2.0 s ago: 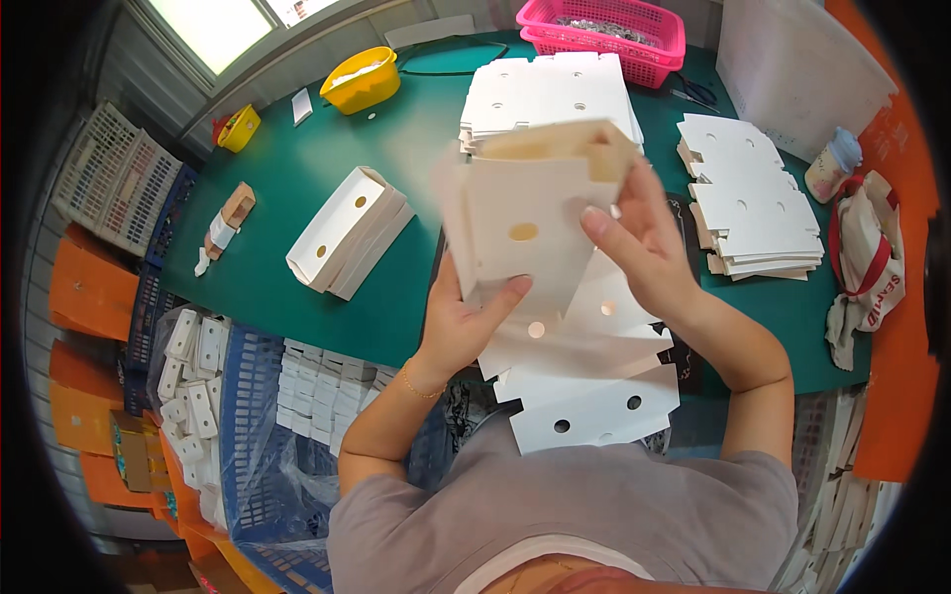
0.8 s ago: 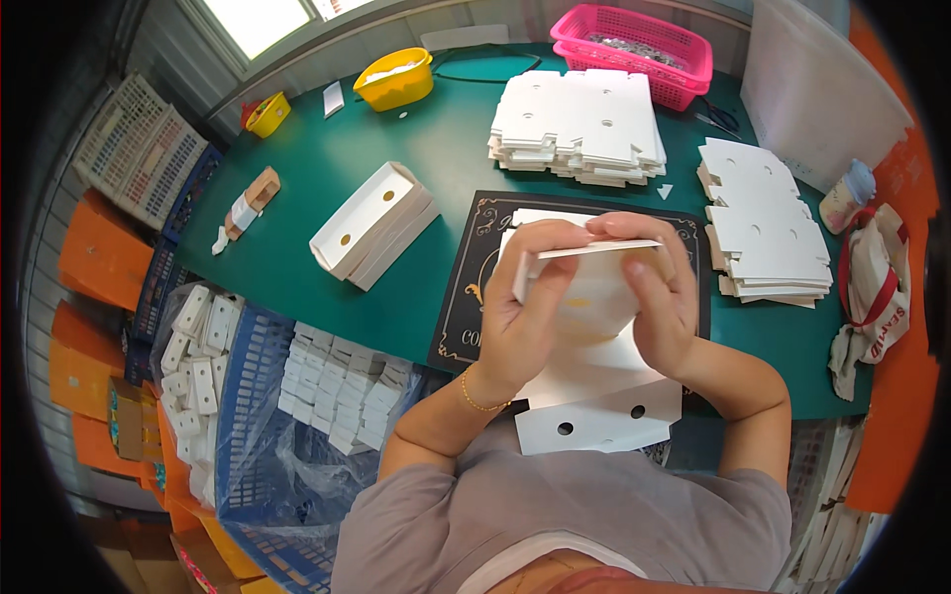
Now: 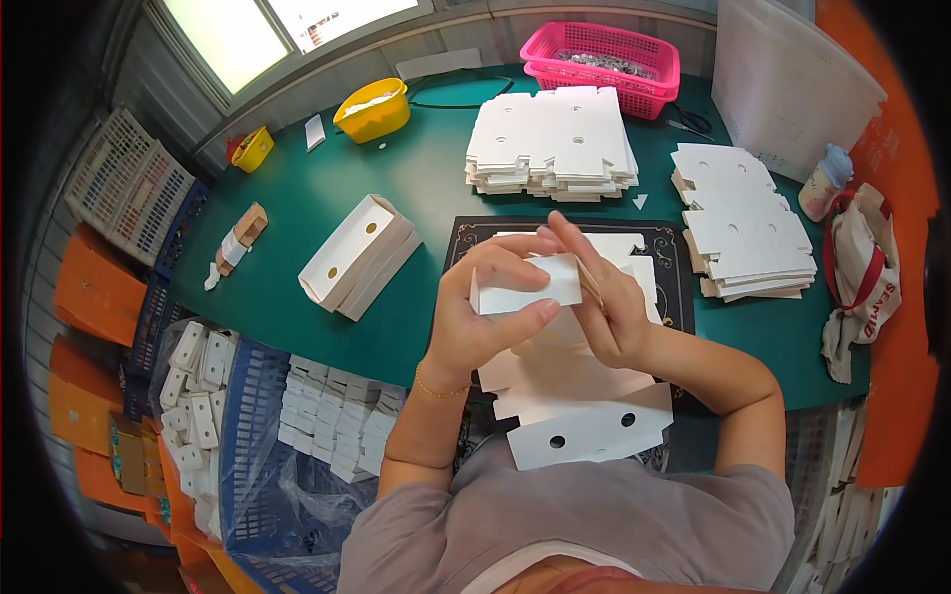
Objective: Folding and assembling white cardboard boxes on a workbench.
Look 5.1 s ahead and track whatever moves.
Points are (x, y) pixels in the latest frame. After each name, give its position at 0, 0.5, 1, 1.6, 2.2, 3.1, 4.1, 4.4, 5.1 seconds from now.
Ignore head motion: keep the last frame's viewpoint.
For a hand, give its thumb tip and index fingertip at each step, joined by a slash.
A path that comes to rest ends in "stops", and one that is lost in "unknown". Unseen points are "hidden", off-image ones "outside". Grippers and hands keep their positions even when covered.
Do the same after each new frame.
white cardboard box with round holes: (535, 301) (537, 312) (534, 315) (534, 305) (533, 306) (540, 287) (517, 275) (546, 286) (556, 298)
left hand: (554, 312)/(537, 283) (557, 331)/(544, 293) (550, 331)/(535, 308) (534, 303)/(518, 278) (531, 296)/(515, 268) (539, 257)/(529, 250) (502, 229)/(477, 230) (556, 282)/(531, 240) (531, 302)/(516, 276)
right hand: (575, 296)/(565, 223) (573, 317)/(552, 254) (573, 319)/(551, 256) (581, 310)/(557, 293) (574, 311)/(547, 284) (580, 292)/(546, 232) (550, 298)/(545, 231) (560, 308)/(561, 243) (564, 297)/(553, 274)

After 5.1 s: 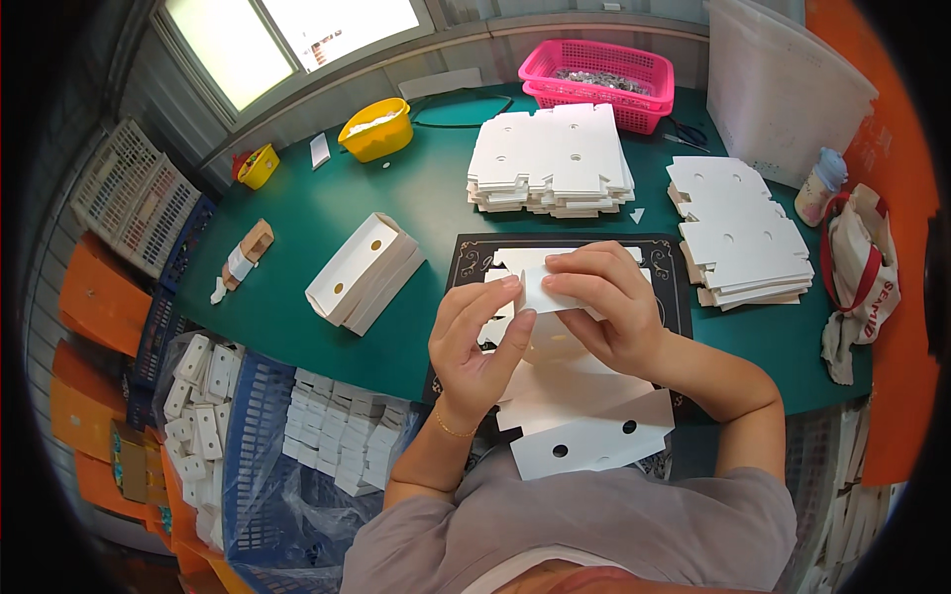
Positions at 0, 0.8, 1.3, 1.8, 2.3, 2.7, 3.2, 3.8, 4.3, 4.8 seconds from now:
white cardboard box with round holes: (553, 309) (545, 316) (541, 327) (551, 315) (470, 268) (527, 317) (553, 343) (530, 330) (532, 316) (529, 320)
left hand: (529, 313)/(514, 289) (510, 340)/(516, 325) (516, 347)/(521, 325) (559, 363)/(476, 271) (390, 291)/(389, 275) (505, 308)/(493, 267) (525, 335)/(519, 290) (521, 319)/(510, 280) (535, 316)/(510, 302) (544, 321)/(517, 298)
right hand: (561, 309)/(548, 286) (562, 319)/(548, 291) (560, 328)/(541, 305) (584, 290)/(549, 259) (573, 277)/(574, 212) (553, 296)/(528, 268) (580, 314)/(563, 314) (559, 337)/(539, 315) (560, 310)/(548, 266) (556, 314)/(541, 273)

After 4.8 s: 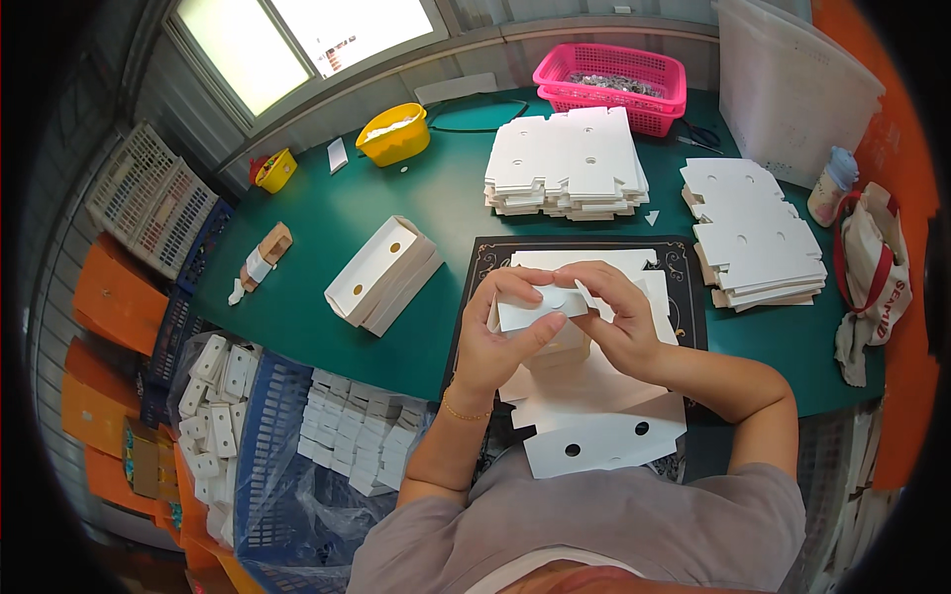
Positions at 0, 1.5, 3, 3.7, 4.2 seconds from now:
white cardboard box with round holes: (545, 321) (546, 319) (561, 335) (550, 331) (553, 330)
left hand: (560, 322)/(534, 299) (537, 315)/(532, 285) (545, 349)/(545, 285) (516, 334)/(510, 304) (518, 338)/(517, 326)
right hand: (572, 315)/(557, 275) (562, 316)/(545, 287) (557, 347)/(541, 307) (572, 324)/(541, 293) (570, 332)/(538, 297)

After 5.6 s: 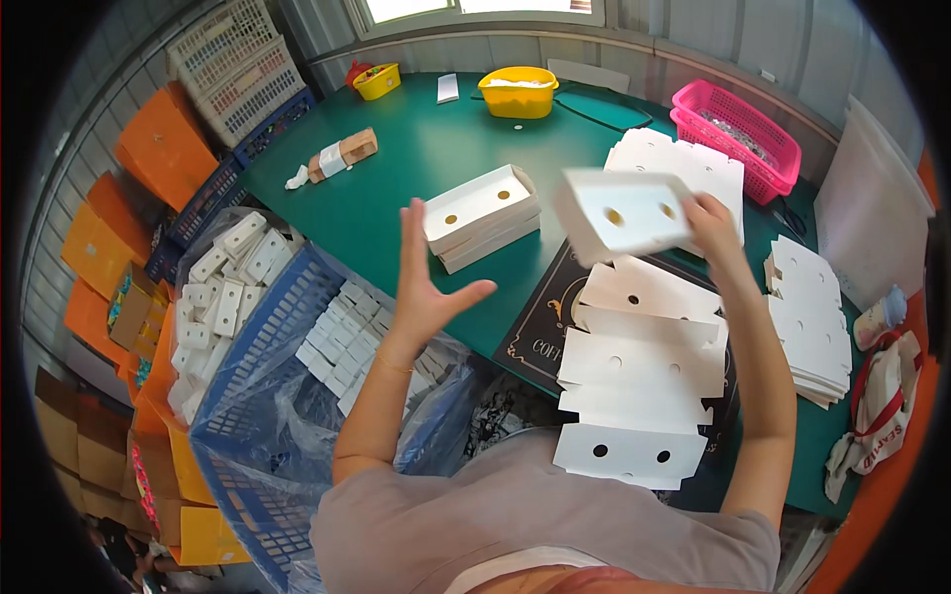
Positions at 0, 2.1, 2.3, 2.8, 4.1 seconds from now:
white cardboard box with round holes: (627, 215) (455, 203) (466, 196) (474, 197) (482, 196)
left hand: (497, 291)/(427, 200) (434, 236)/(400, 214) (412, 211)/(371, 166) (507, 207)/(503, 156) (518, 205)/(525, 129)
right hand: (683, 198)/(674, 201) (556, 160)/(545, 169) (530, 208)/(521, 178) (515, 216)/(495, 182) (596, 207)/(577, 182)

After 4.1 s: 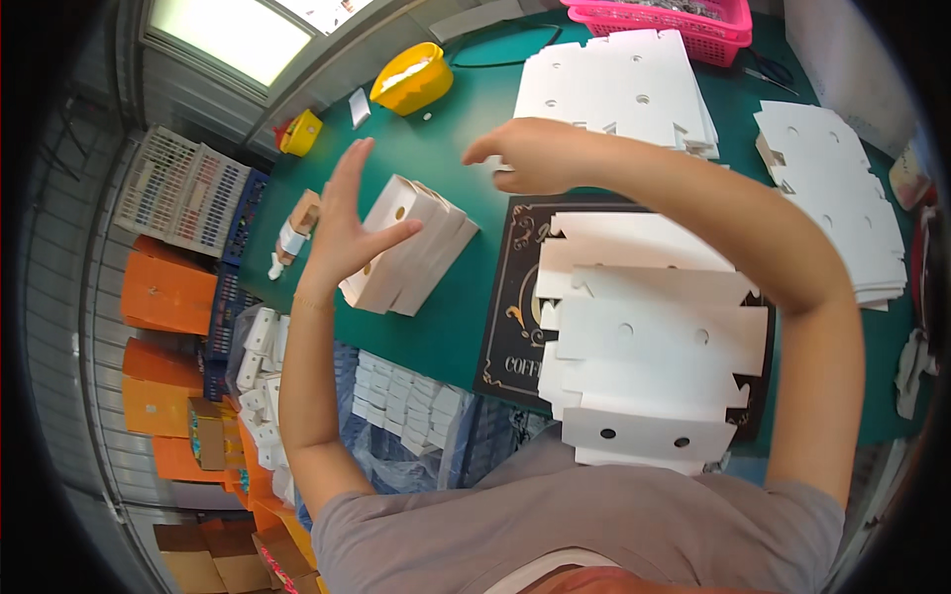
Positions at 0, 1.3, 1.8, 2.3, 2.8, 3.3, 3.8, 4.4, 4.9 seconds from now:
white cardboard box blank with round holes: (651, 361) (641, 366) (631, 359) (635, 335) (627, 344) (635, 355) (627, 347) (621, 324) (616, 199)
left hand: (416, 234)/(380, 154) (578, 460)/(574, 432) (581, 376)/(584, 368) (596, 300)/(598, 284) (620, 308)/(620, 306) (620, 306)/(620, 304) (616, 310)/(616, 308) (609, 298)/(610, 284) (589, 263)/(550, 188)
right hand: (503, 185)/(473, 166) (685, 450)/(687, 450) (699, 397)/(676, 372) (681, 348)/(655, 321) (676, 334)/(663, 318) (684, 344)/(673, 332) (676, 326)/(665, 308) (673, 292)/(663, 279) (640, 171)/(635, 75)

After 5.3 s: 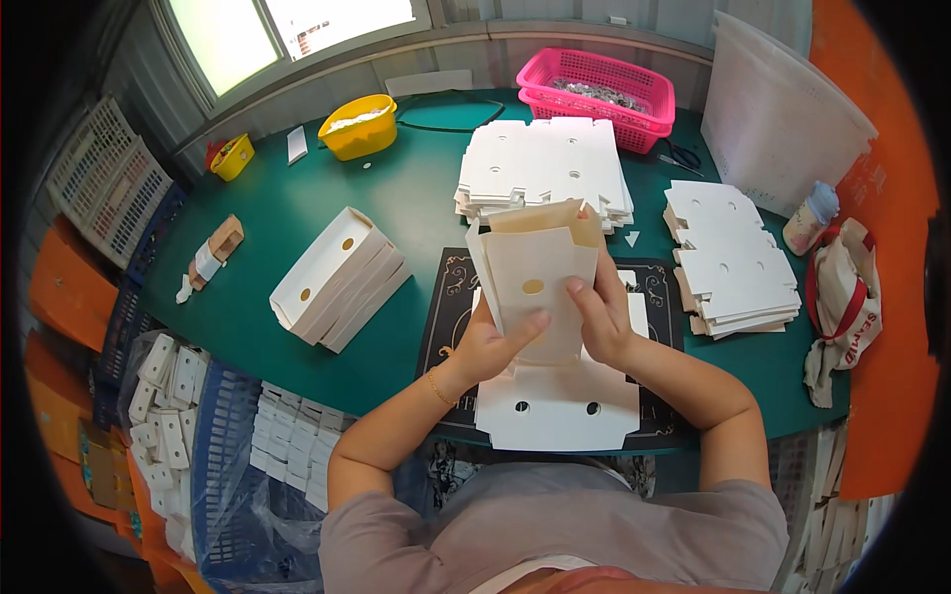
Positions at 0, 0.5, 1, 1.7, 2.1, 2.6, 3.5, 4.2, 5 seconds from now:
white cardboard box blank with round holes: (538, 282) (554, 303) (558, 325) (545, 307) (537, 319) (529, 320) (539, 316) (545, 312) (547, 328)
left hand: (544, 322)/(530, 272) (548, 323)/(533, 276) (547, 296)/(545, 274) (540, 316)/(528, 305) (550, 331)/(537, 304) (538, 310)/(515, 293) (542, 302)/(517, 278) (539, 299)/(531, 273) (532, 353)/(539, 338)
right hand: (571, 283)/(576, 214) (589, 271)/(588, 219) (573, 299)/(560, 268) (565, 302)/(570, 235) (556, 325)/(558, 270) (569, 312)/(562, 284) (573, 318)/(555, 287) (549, 324)/(563, 242) (559, 324)/(544, 295)

